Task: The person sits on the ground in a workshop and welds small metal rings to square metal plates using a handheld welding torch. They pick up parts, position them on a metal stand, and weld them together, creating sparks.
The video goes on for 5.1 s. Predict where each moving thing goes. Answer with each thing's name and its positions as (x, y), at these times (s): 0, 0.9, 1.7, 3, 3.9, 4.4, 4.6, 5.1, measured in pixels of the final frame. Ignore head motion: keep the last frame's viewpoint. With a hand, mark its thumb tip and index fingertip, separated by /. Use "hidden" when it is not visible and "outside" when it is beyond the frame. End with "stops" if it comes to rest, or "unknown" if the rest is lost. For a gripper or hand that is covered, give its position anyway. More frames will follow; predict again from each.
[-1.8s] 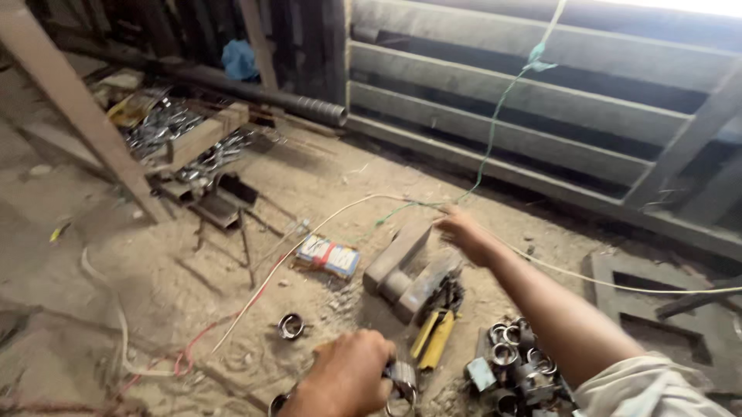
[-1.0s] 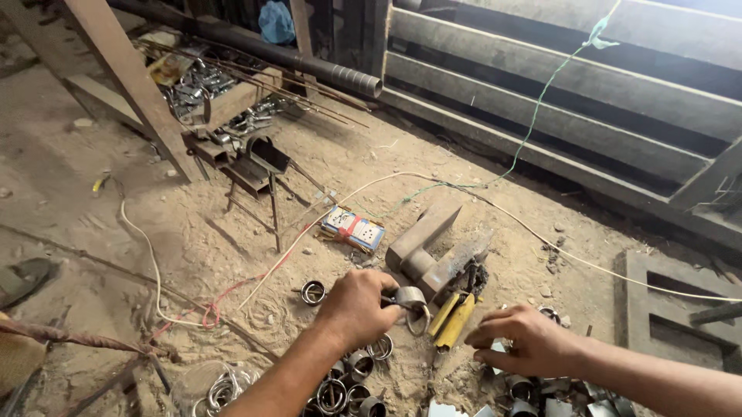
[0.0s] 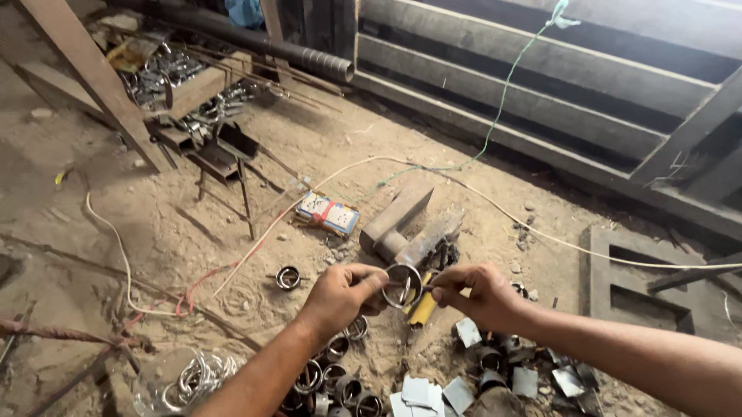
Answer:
metal ring with cross pin and inner loop: (401, 285) (399, 277) (400, 276) (371, 327) (425, 300) (435, 298) (422, 297) (428, 299)
left hand: (385, 279)/(392, 281) (371, 268)/(386, 278) (371, 273)/(381, 294) (364, 312)/(357, 316) (390, 286)/(407, 303) (417, 311)/(419, 286) (404, 299)/(411, 283) (407, 300)/(421, 283)
right hand: (433, 297)/(431, 293) (439, 273)/(434, 281) (439, 272)/(434, 284) (381, 257)/(356, 229) (464, 301)/(464, 299) (469, 302)/(472, 300) (471, 295)/(465, 286) (464, 299)/(455, 281)

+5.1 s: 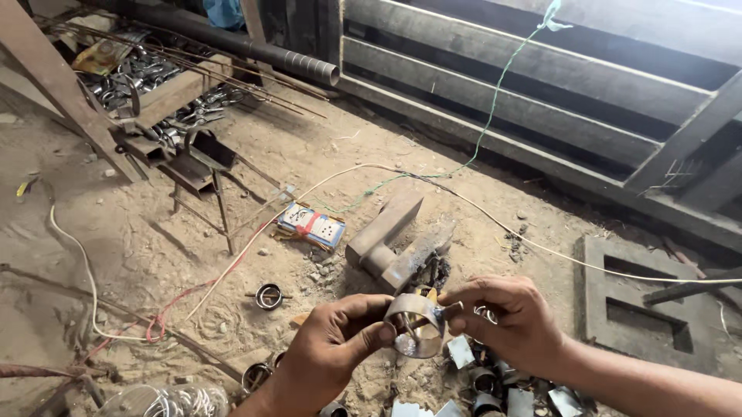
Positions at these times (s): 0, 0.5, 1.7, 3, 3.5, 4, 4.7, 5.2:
metal ring with cross pin and inner loop: (415, 323) (419, 317) (426, 300) (431, 319) (428, 326) stops
left hand: (393, 328)/(407, 306) (395, 331)/(404, 304) outside (400, 328)/(407, 335) (401, 324)/(407, 337) (394, 317)/(397, 339) (392, 317)/(397, 340) (397, 330)/(401, 337)
right hand: (453, 322)/(443, 302) (447, 340)/(446, 316) (441, 310)/(440, 292) (431, 314)/(407, 319) (427, 322)/(409, 329) (433, 341)/(418, 368) (436, 342)/(416, 368) (430, 319)/(408, 330)

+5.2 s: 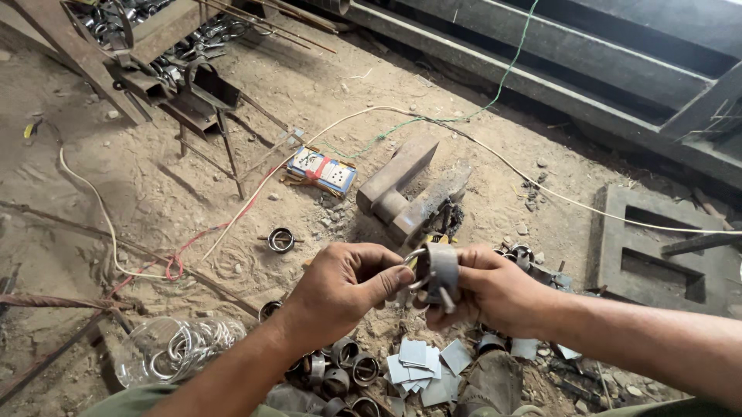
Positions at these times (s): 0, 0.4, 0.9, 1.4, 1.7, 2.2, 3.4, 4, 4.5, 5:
metal ring with cross pin and inner loop: (437, 275) (415, 274) (395, 259) (409, 272) (422, 261) (422, 264) (420, 263) (377, 256) (398, 246) (395, 203)
left hand: (407, 275)/(410, 282) (406, 278)/(402, 279) (387, 268)/(405, 260) (397, 277)/(416, 277) (392, 258)/(422, 265) (404, 281)/(418, 269) (420, 304)/(415, 267) (402, 297)/(389, 276) (382, 315)/(386, 256) (349, 350)/(351, 308)
right hand: (441, 266)/(417, 277) (436, 267)/(422, 280) (447, 260)/(427, 256) (424, 322)/(413, 231) (445, 298)/(414, 238) (453, 293)/(413, 241) (463, 232)/(399, 272) (431, 303)/(411, 238) (420, 279)/(402, 236) (416, 225)/(402, 195)

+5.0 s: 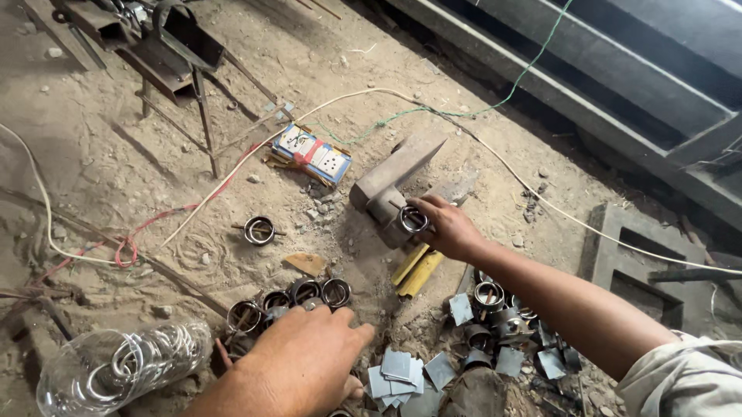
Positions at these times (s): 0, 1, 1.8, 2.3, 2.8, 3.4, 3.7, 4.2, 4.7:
metal ring with cross pin and inner loop: (412, 219) (422, 245) (422, 245) (422, 245) (422, 245) hidden hidden hidden hidden
square metal plate: (395, 365) (395, 365) hidden hidden (449, 236) (424, 232) stops
left hand: (352, 398)/(355, 343) (323, 326)/(325, 276) (355, 304)/(354, 258) (362, 312)/(355, 264) (320, 378)/(331, 312) (315, 365)/(325, 303) (307, 366)/(316, 306) stops
right hand: (420, 235)/(408, 199) (392, 351)/(368, 349) unknown

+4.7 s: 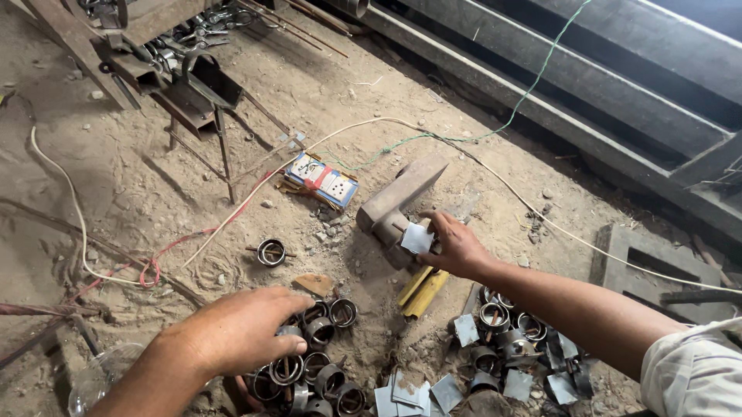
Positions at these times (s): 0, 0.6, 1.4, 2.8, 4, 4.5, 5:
left hand: (301, 350)/(311, 301) (301, 348)/(311, 299) (301, 345)/(307, 300) (295, 348)/(305, 300) (109, 319)/(15, 225) (397, 276)/(411, 215) (397, 258)/(422, 216)
right hand: (423, 259)/(424, 214) (421, 261)/(423, 212) (419, 266)/(423, 212) (418, 265)/(417, 219) (438, 263)/(420, 215) (436, 266)/(439, 211) (452, 277)/(457, 216)

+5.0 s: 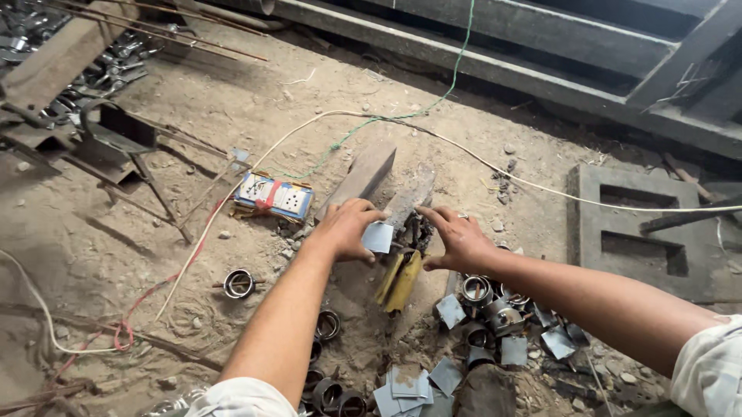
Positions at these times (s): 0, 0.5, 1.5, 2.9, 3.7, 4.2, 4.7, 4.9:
left hand: (367, 264)/(384, 214) (362, 253)/(383, 221) (365, 250)/(389, 200) (366, 249)/(388, 202) (350, 232)/(351, 182) unknown
right hand: (428, 270)/(419, 205) (434, 273)/(417, 210) (436, 274)/(415, 213) (438, 275)/(415, 216) (473, 268)/(445, 214) outside outside outside

